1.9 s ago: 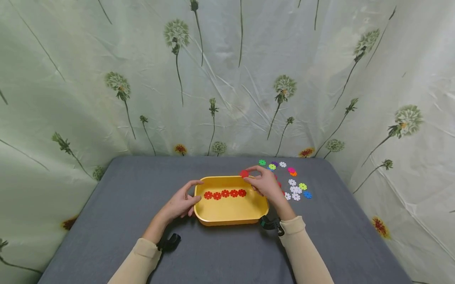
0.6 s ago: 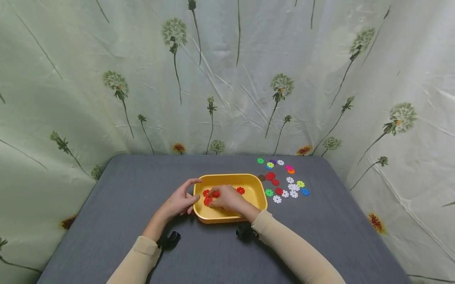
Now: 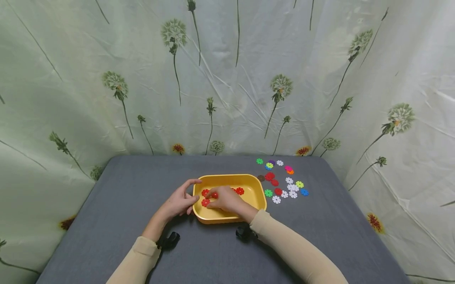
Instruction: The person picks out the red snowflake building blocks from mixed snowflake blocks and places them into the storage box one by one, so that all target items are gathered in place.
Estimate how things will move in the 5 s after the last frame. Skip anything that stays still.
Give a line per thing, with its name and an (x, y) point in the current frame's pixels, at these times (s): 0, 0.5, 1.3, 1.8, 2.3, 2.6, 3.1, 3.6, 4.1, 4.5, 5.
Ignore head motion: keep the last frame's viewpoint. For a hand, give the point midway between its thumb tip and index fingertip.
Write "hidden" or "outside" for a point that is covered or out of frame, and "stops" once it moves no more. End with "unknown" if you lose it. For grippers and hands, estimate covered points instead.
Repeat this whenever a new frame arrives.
red snowflake block: (268, 177) (268, 177) (268, 177) (268, 177) (268, 177) (268, 177) (269, 176) (269, 178) (271, 178) (270, 170) (260, 167)
right hand: (203, 205) (202, 204) (217, 183) (256, 165) (270, 170) (269, 175) (267, 177) (269, 179) (273, 177) (272, 169) (262, 165)

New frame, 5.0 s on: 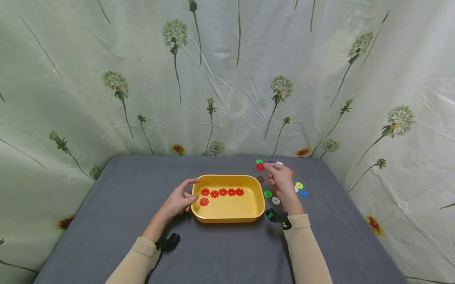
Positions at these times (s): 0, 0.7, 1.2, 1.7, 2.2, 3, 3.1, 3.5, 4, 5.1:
red snowflake block: (260, 167) (228, 178) (211, 191) (214, 198) (213, 202) stops
right hand: (261, 166) (229, 176) (211, 190) (211, 197) (211, 197) (237, 171) (245, 167) (272, 166) (275, 181) (276, 186)

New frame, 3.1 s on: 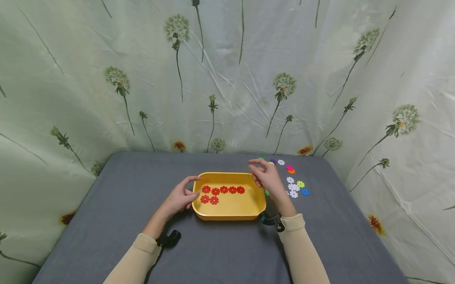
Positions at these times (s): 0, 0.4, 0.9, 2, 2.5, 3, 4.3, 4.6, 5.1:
red snowflake block: (276, 182) (276, 182) (276, 182) (277, 182) (277, 181) (271, 172) (226, 182) (223, 188) (223, 198)
right hand: (247, 166) (274, 165) (276, 180) (277, 185) (278, 179) (272, 171) (225, 182) (221, 188) (221, 197)

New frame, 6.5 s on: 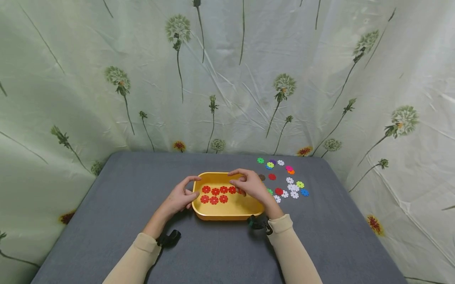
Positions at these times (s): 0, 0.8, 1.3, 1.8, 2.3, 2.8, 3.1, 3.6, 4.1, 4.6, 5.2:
red snowflake block: (279, 191) (279, 191) (279, 191) (279, 190) (277, 189) (276, 188) (275, 184) (267, 176) (248, 179) (233, 186) (232, 197)
right hand: (227, 180) (278, 170) (278, 188) (278, 193) (277, 191) (278, 187) (277, 183) (268, 176) (249, 177) (233, 186) (232, 196)

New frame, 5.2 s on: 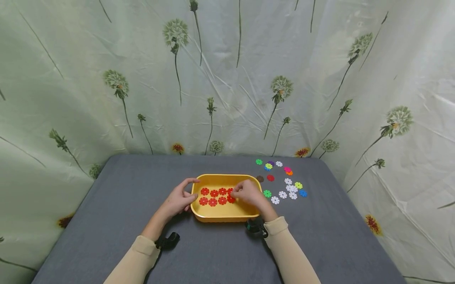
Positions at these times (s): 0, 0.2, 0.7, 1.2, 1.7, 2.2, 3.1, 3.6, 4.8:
red snowflake block: (270, 178) (270, 178) (270, 178) (270, 178) (270, 178) (270, 178) (270, 179) (271, 178) (239, 180)
right hand: (230, 198) (231, 198) (229, 195) (234, 178) (267, 163) (271, 172) (269, 180) (270, 180) (238, 183)

